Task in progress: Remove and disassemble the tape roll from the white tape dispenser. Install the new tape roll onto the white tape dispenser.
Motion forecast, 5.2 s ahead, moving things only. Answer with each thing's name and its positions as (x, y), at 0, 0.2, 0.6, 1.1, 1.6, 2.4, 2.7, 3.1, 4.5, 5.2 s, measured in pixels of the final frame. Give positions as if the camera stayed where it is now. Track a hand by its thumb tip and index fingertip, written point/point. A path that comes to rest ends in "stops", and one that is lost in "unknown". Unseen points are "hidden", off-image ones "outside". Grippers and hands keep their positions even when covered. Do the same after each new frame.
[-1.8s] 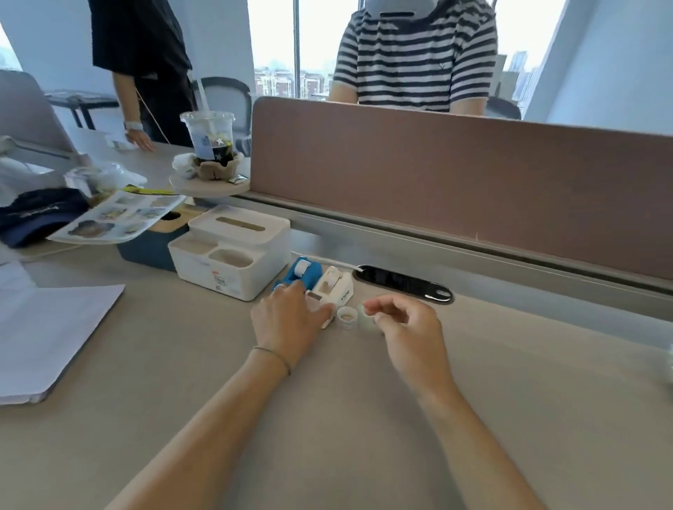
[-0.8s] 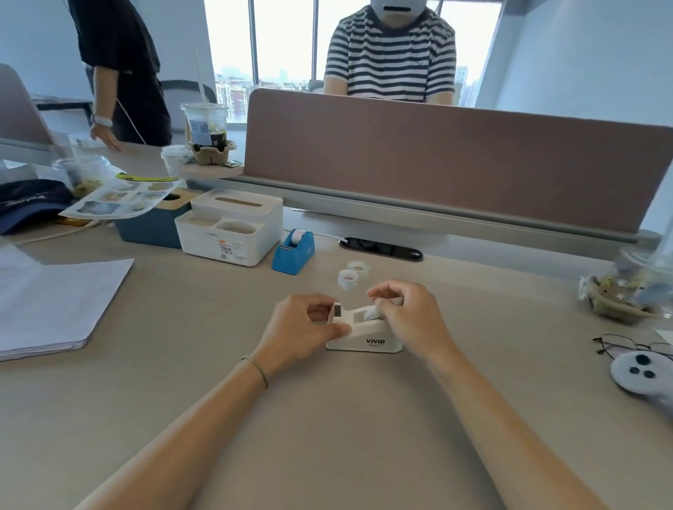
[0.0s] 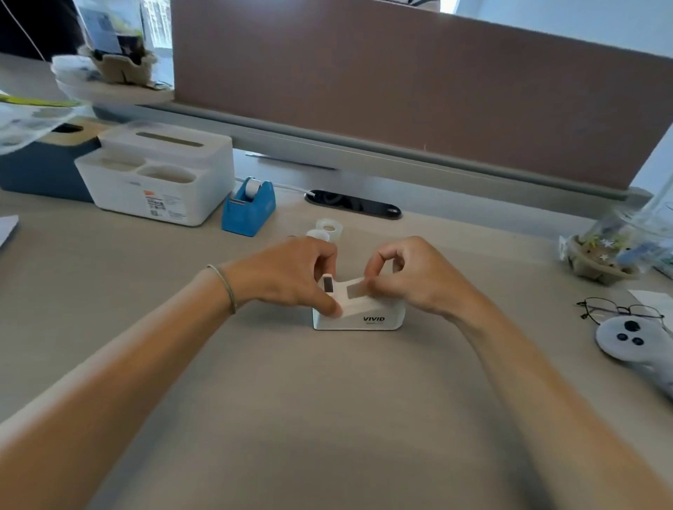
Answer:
empty white tape ring: (372, 287) (378, 287) (386, 283) (368, 214) (358, 222) (373, 256) stops
small white spindle hub: hidden hidden (381, 289) (369, 216) (359, 223) (344, 230) (350, 227) (362, 223) (369, 194) (368, 193)
clear tape roll with white core: (318, 236) (318, 236) (318, 236) hidden hidden hidden hidden (317, 244) (361, 202) (368, 192)
left hand: (342, 313)/(326, 283) (342, 314)/(328, 282) (341, 317)/(333, 283) (377, 227)/(382, 214) (341, 218)/(354, 218) (339, 223)/(341, 224) (344, 217)/(345, 222) (331, 249)/(324, 236) (349, 206)/(363, 205) (358, 204)/(361, 191)
right hand: (363, 285)/(370, 288) (362, 290)/(371, 284) (381, 288)/(383, 279) (374, 220)/(377, 212) (359, 218)/(362, 216) (354, 236)/(355, 215) (355, 227)/(354, 220) (366, 223)/(365, 219) (376, 195)/(371, 181) (364, 200)/(369, 184)

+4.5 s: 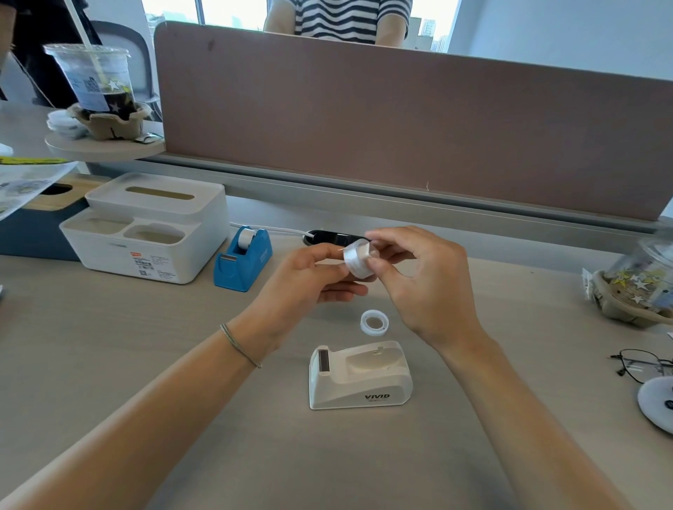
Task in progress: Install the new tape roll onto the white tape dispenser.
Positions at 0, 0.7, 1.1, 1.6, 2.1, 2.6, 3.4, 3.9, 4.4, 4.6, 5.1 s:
small white spindle hub: (366, 253) (365, 254) (374, 289) (383, 348) (381, 357) (381, 358) (371, 360) stops
clear tape roll with white core: (359, 259) (366, 249) (371, 284) (381, 345) (380, 352) (379, 354) (375, 356) stops
left hand: (345, 265)/(361, 261) (355, 265)/(358, 248) (365, 316)/(364, 290) (354, 390)/(352, 346) (352, 378)/(355, 337) (351, 376)/(355, 336) (389, 328)/(354, 351) (357, 331)/(358, 343) (327, 312)/(324, 329) (314, 323)/(315, 332) (315, 340)/(311, 348)
right hand: (373, 255)/(367, 240) (360, 263)/(365, 244) (371, 295)/(371, 274) (383, 353)/(375, 331) (379, 359)/(375, 340) (383, 350)/(379, 340) (375, 351)/(377, 340) (377, 351)/(374, 339) (363, 363)/(355, 332) (365, 370)/(352, 331) (366, 371)/(352, 334)

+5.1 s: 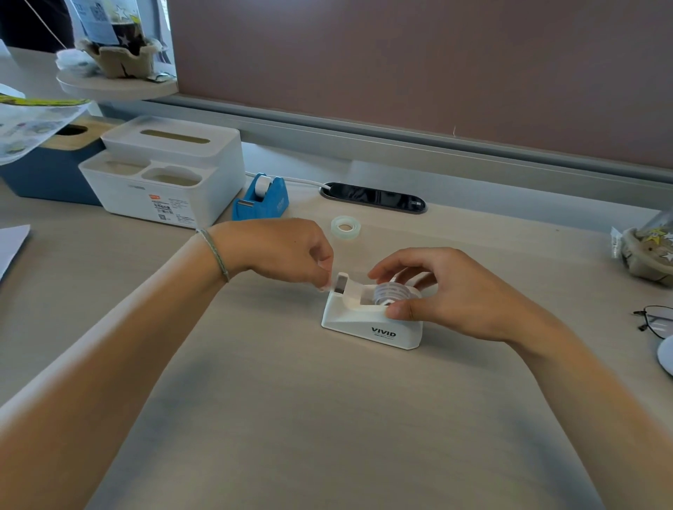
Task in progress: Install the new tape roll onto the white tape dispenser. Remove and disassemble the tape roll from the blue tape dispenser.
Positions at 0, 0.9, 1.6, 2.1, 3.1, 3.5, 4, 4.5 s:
white tape dispenser: (371, 318) (371, 314) (489, 255) (562, 235) (561, 246) stops
blue tape dispenser: (261, 202) (261, 202) (261, 202) (261, 202) (261, 202) (260, 201) (259, 200) (278, 202)
clear tape roll with white core: (395, 294) (395, 296) (510, 234) (573, 221) (573, 228) stops
empty translucent tape ring: (263, 185) (263, 185) (263, 185) (263, 185) (263, 185) (264, 185) (264, 185) (284, 180)
left hand: (333, 283)/(329, 290) (339, 326)/(342, 285) (461, 269)/(454, 231) (538, 240)/(526, 215) (451, 237)/(455, 227) (299, 204)/(301, 181) (268, 218)/(243, 212) (272, 205)/(255, 195)
right hand: (384, 312)/(371, 277) (388, 349)/(393, 296) (505, 275)/(513, 240) (574, 255)/(585, 219) (554, 223)/(535, 195) (402, 223)/(375, 215) (345, 227)/(322, 225) (360, 219)/(336, 213)

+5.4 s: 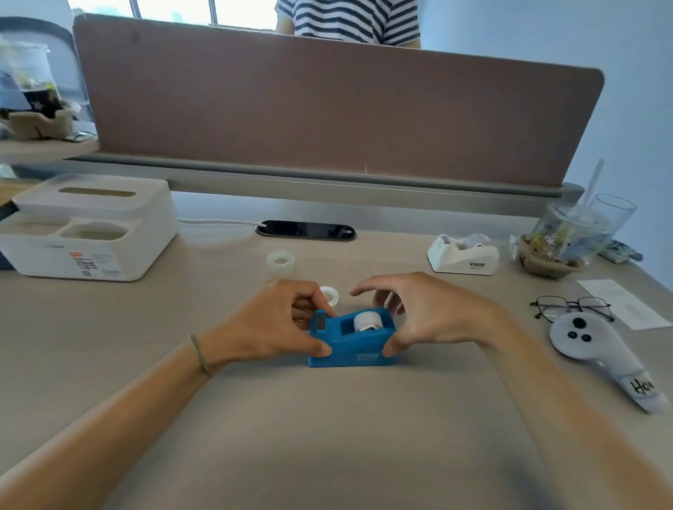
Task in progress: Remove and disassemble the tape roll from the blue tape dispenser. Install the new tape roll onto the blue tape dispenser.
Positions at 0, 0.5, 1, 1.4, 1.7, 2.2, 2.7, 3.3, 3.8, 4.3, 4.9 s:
empty translucent tape ring: (367, 321) (369, 320) (369, 321) (373, 321) (378, 314) (340, 282) (331, 279) (298, 269) (289, 302) stops
small white spindle hub: (369, 328) (369, 326) (369, 326) (372, 326) (376, 317) (340, 284) (336, 278) (340, 266) (338, 275) (350, 270) (359, 254)
yellowish clear tape roll: (281, 262) (281, 262) (281, 262) (281, 262) (281, 262) (281, 262) (281, 262) (281, 262) (281, 262) (285, 260) (320, 242)
left hand: (327, 347)/(328, 317) (329, 350)/(326, 317) (329, 349)/(329, 315) (331, 348)/(330, 314) (332, 348)/(333, 312) (330, 281)/(334, 271) (323, 270)/(327, 261) (294, 258)/(302, 247) (298, 304)/(303, 299) (289, 269)/(285, 257) (309, 238)/(316, 244)
right hand: (380, 350)/(350, 292) (367, 310)/(350, 318) (365, 319)/(348, 318) (364, 321)/(349, 326) (371, 311)/(355, 315) (345, 283)/(331, 267) (328, 280)/(327, 259) (350, 261)/(337, 252) (346, 268)/(334, 260) (356, 261)/(347, 254) (367, 248)/(359, 241)

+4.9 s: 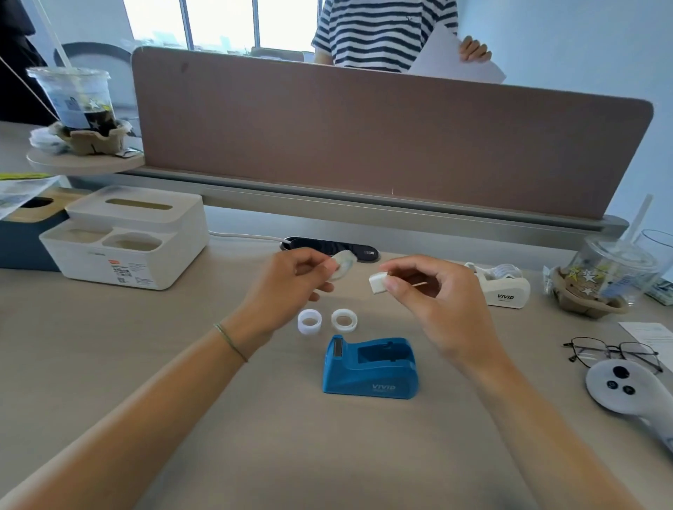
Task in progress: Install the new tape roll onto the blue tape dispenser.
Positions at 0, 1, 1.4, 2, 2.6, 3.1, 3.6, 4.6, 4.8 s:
small white spindle hub: (380, 282) (381, 288) (371, 274) (371, 281) (378, 277) (389, 287) (386, 281) (384, 295) (383, 297)
yellowish clear tape roll: (341, 265) (369, 294) (371, 271) (368, 277) (376, 274) (385, 293) (385, 276) (381, 291) (380, 292)
left hand: (330, 261)/(337, 267) (364, 281)/(372, 282) (373, 278)/(371, 266) (364, 282)/(368, 257) (367, 279)/(369, 271) (380, 304)/(385, 272) (349, 257)/(365, 287) (357, 272)/(367, 313) (354, 280)/(359, 314)
right hand: (388, 276)/(380, 268) (381, 282)/(378, 279) (368, 279)/(385, 244) (365, 286)/(367, 271) (376, 283)/(376, 257) (390, 273)/(362, 266) (377, 287)/(384, 264) (374, 301)/(379, 276) (372, 302)/(379, 277)

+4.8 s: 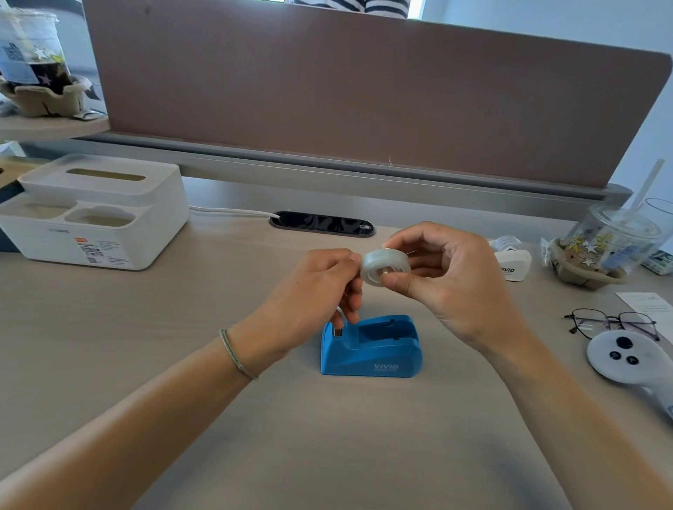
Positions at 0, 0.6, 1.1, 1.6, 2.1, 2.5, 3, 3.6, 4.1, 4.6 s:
small white spindle hub: (387, 272) (406, 322) (393, 334) (391, 335) (390, 336) (388, 337) (388, 338) (387, 338) (386, 338) (393, 328)
yellowish clear tape roll: (385, 267) (405, 318) (392, 326) (390, 329) (389, 329) (388, 331) (388, 329) (387, 330) (385, 330) (391, 322)
left hand: (354, 255)/(360, 291) (370, 296)/(365, 324) (365, 304)/(359, 330) (364, 312)/(360, 336) (366, 311)/(359, 336) (365, 310)/(354, 332) (340, 312)/(330, 328) (331, 322)/(325, 329) (314, 337)/(312, 317) (362, 350)/(337, 318)
right hand: (374, 278)/(383, 250) (401, 325)/(395, 305) (386, 338)/(384, 317) (391, 324)/(391, 318) (404, 333)/(386, 314) (388, 315)/(379, 318) (385, 317)/(376, 318) (391, 321)/(374, 318) (391, 328)/(374, 317) (397, 368)/(386, 321)

